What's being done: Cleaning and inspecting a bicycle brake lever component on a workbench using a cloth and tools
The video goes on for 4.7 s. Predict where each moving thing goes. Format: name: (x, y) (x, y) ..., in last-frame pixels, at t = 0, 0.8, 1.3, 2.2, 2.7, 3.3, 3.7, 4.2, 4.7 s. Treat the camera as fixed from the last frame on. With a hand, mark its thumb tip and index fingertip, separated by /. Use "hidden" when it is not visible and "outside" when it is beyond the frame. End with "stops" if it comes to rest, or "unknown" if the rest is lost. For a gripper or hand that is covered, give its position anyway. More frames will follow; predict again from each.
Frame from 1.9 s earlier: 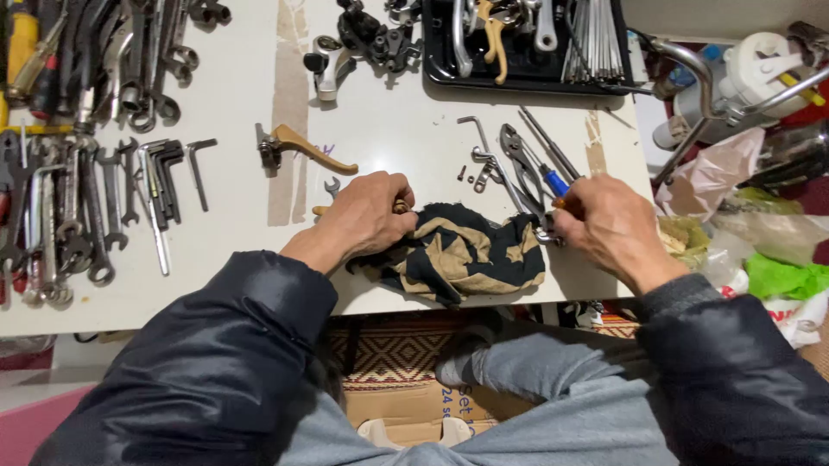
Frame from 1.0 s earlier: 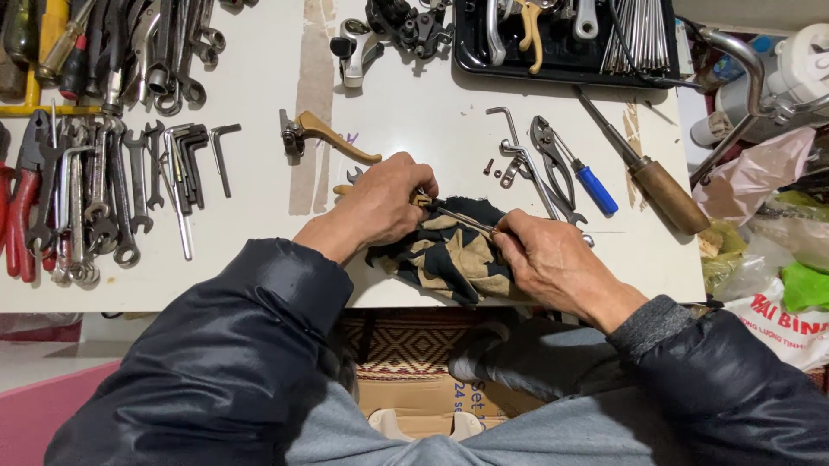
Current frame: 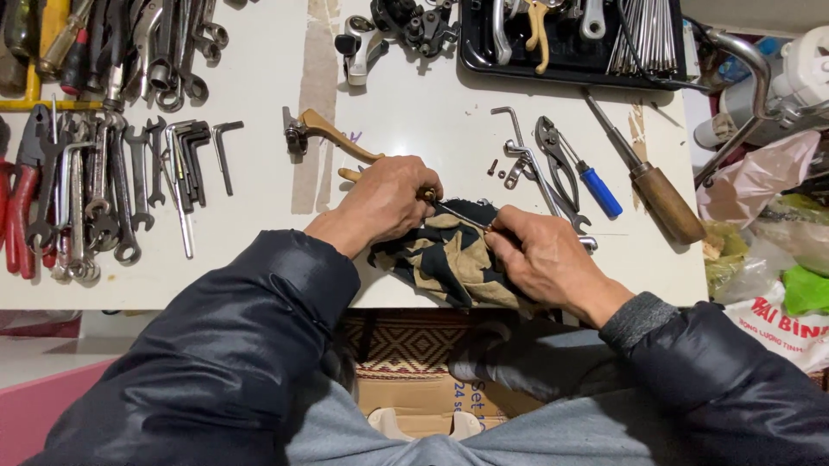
small amber-handled screwdriver: (490, 229) (507, 225) (501, 230) (521, 227) (504, 234) (492, 232) (485, 233) (506, 239) (500, 236)
right hand: (492, 238)/(497, 237) (511, 230)/(507, 223) (505, 237)/(504, 235) (522, 232)/(517, 235) (509, 239)/(505, 239) (493, 239)/(496, 238) (489, 239)/(492, 242) (513, 248)/(512, 252) (500, 241)/(500, 251)

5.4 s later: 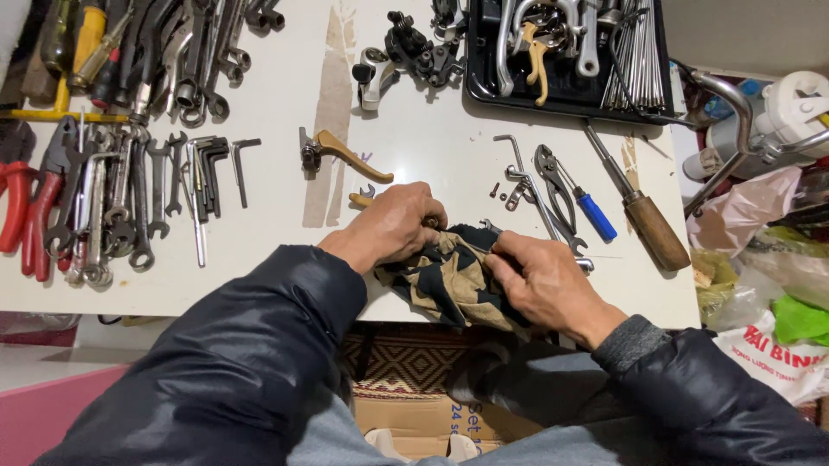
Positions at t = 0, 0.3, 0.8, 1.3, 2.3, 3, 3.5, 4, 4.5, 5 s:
tan bicycle brake lever: (429, 221) (426, 225) (457, 205) (420, 168) (442, 227) (411, 231) (421, 213) (429, 218) (431, 217) (437, 217)
black and tan cloth: (459, 276) (459, 278) (464, 282) (471, 270) (476, 278) (469, 273) (467, 273) (461, 272) (456, 276) (460, 279)
small amber-handled screwdriver: (492, 255) (495, 251) (498, 216) (542, 198) (511, 211) (509, 230) (502, 237) (494, 243) (486, 240) (483, 235)
left hand: (436, 240)/(438, 230) (432, 240)/(437, 230) (470, 218)/(472, 204) (458, 166)/(447, 165) (451, 193)/(450, 209) (428, 205)/(421, 200) (421, 196)/(413, 200) (451, 177)/(430, 210) (428, 208)/(434, 211) (420, 224)/(430, 217)
right hand: (490, 261)/(492, 265) (503, 262)/(507, 256) (465, 232)/(483, 203) (498, 211)/(514, 191) (474, 231)/(481, 218) (514, 220)/(507, 223) (507, 234)/(498, 236) (498, 244)/(490, 243) (487, 243)/(479, 238) (487, 238)/(477, 236)

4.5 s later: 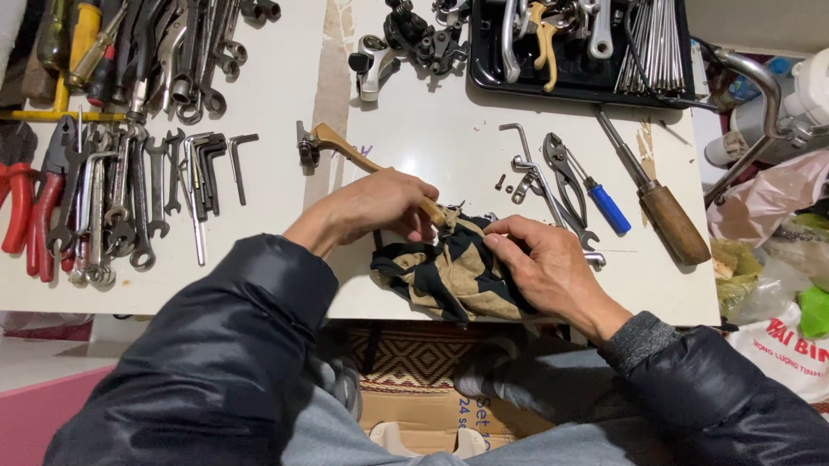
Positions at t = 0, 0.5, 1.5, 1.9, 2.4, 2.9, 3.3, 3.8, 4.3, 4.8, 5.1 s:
tan bicycle brake lever: (431, 210) (439, 209) (447, 214) (458, 206) (451, 205) (442, 192) (424, 180) (430, 186) (435, 181) (426, 176) (429, 174)
small amber-handled screwdriver: (488, 233) (486, 227) (481, 229) (486, 231) (493, 233) (496, 229) (511, 232) (503, 237) (520, 237) (511, 236) (509, 234)
left hand: (427, 200)/(435, 203) (422, 216)/(432, 209) (434, 221)/(444, 215) (445, 222)/(468, 206) (449, 228)/(463, 208) (465, 229)/(473, 190) (464, 222)/(465, 189) (470, 232)/(469, 203) (466, 214)/(473, 184) (469, 199)/(470, 176) (474, 225)/(474, 188)
right hand: (490, 236)/(481, 231) (490, 231)/(479, 228) (485, 235)/(475, 229) (473, 228)/(469, 231) (482, 245)/(472, 220) (496, 237)/(473, 205) (509, 237)/(483, 204) (500, 251)/(477, 219) (511, 244)/(482, 216) (518, 249)/(487, 220) (520, 244)/(485, 215)

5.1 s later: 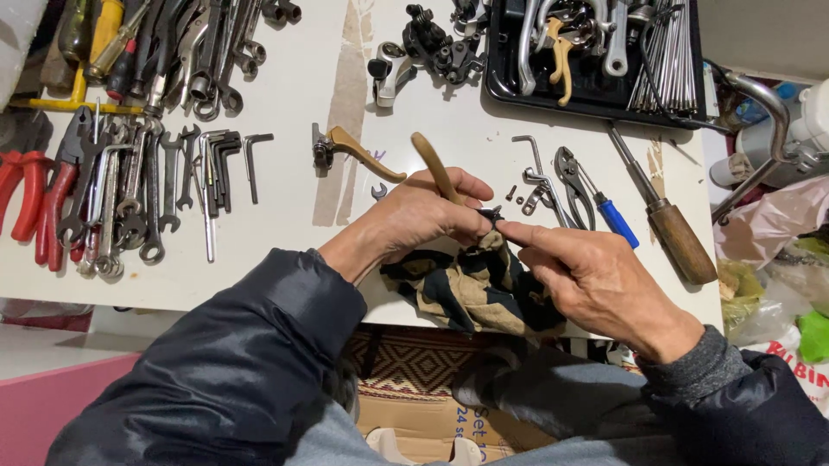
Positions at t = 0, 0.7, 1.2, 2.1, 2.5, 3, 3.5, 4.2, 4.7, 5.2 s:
tan bicycle brake lever: (443, 181) (437, 179) (432, 175) (448, 164) (473, 180) (521, 182) (527, 171) (540, 167) (542, 171) (502, 136)
black and tan cloth: (470, 285) (474, 281) (474, 280) (473, 279) (475, 285) (477, 286) (486, 281) (486, 278) (486, 279) (489, 269)
small amber-handled screwdriver: (521, 245) (534, 247) (538, 244) (533, 248) (530, 247) (527, 249) (522, 238) (517, 225) (519, 223) (537, 224)
left hand: (486, 234)/(486, 197) (479, 234)/(486, 193) (475, 231)/(482, 189) (472, 212)/(478, 190) (489, 211)/(490, 197) (509, 215)/(505, 181) (519, 200)/(507, 178) (517, 183)/(507, 146) (509, 182)/(502, 153) (467, 148)/(468, 146)
right hand: (531, 255)/(497, 225) (534, 252)/(506, 218) (540, 253)/(513, 220) (527, 255)/(508, 226) (529, 250)/(510, 224) (527, 250)/(509, 224) (516, 243)/(516, 224) (519, 224)/(516, 216) (521, 228)/(513, 216) (536, 230)/(532, 210)

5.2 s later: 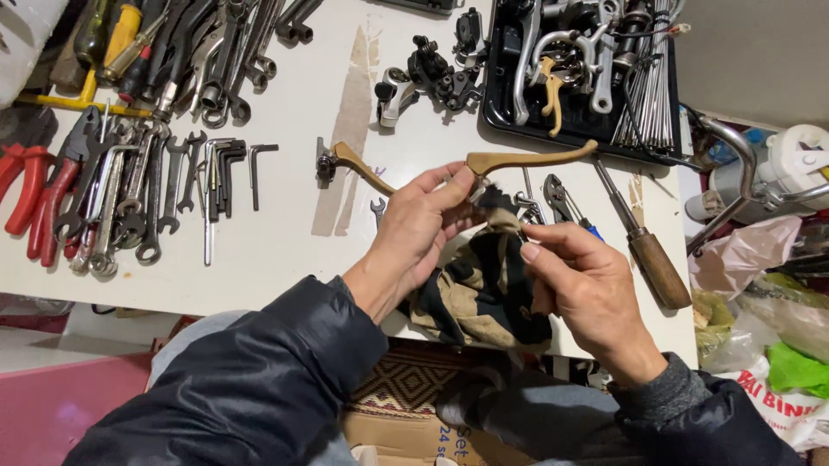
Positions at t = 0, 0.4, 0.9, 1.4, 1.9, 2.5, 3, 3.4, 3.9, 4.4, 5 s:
tan bicycle brake lever: (499, 160) (497, 168) (490, 162) (488, 159) (510, 185) (510, 189) (518, 205) (505, 178) (493, 170) (492, 161) (453, 191)
small amber-handled screwdriver: (528, 243) (512, 238) (511, 242) (511, 245) (511, 249) (537, 250) (557, 246) (531, 244) (531, 251) (514, 253) (515, 250)
left hand: (466, 170)/(466, 167) (469, 183)/(470, 185) (465, 181)/(464, 181) (472, 179)/(474, 174) (493, 200)/(489, 192) (488, 203)/(485, 193) (487, 206)/(490, 199) (480, 197)/(480, 190) (473, 189)/(476, 191) (479, 183)/(477, 190) (480, 205)/(477, 189)
right hand: (528, 249)/(524, 231) (511, 241)/(504, 225) (500, 253)/(494, 234) (501, 254)/(495, 237) (514, 253)/(527, 212) (536, 255)/(512, 222) (560, 260)/(539, 226) (524, 253)/(517, 214) (529, 256)/(522, 221) (510, 257)/(497, 232) (515, 254)/(501, 229)

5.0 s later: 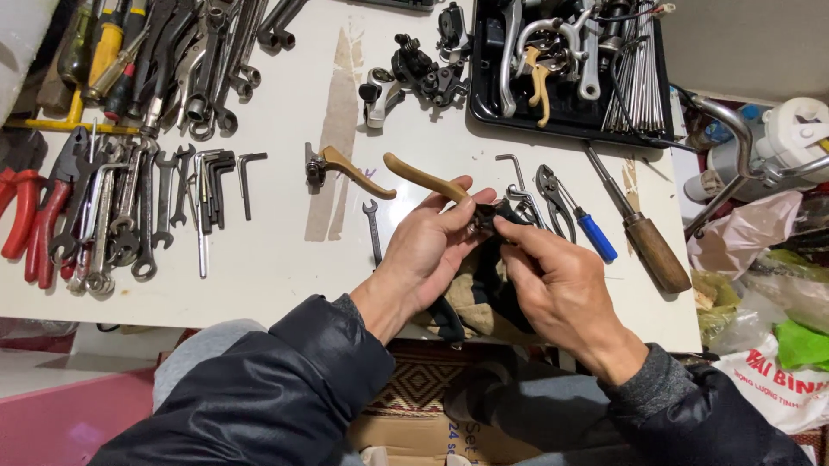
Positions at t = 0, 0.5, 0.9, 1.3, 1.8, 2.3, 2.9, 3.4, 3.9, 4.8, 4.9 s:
tan bicycle brake lever: (443, 188) (446, 196) (448, 195) (451, 196) (444, 191) (448, 187) (445, 185) (433, 167) (410, 160) (421, 146) (428, 142)
small amber-handled screwdriver: (508, 243) (507, 246) (512, 240) (509, 241) (505, 242) (506, 246) (505, 246) (509, 247) (542, 238) (586, 228) hidden
left hand: (471, 200)/(468, 184) (480, 204)/(474, 172) (485, 199)/(479, 165) (485, 199)/(476, 165) (478, 196)/(474, 164) (482, 195)/(476, 161) (481, 191)/(479, 152) (460, 174)/(460, 157) (435, 163)/(447, 167) (431, 159)/(440, 165) (432, 156)/(445, 165)
right hand: (508, 247)/(492, 223) (508, 246)/(496, 233) (515, 242)/(503, 224) (512, 241)/(501, 222) (511, 246)/(499, 227) (510, 250)/(498, 230) (509, 249)/(497, 229) (513, 248)/(498, 231) (529, 250)/(520, 208) (585, 241)/(582, 216) (573, 240)/(580, 213)

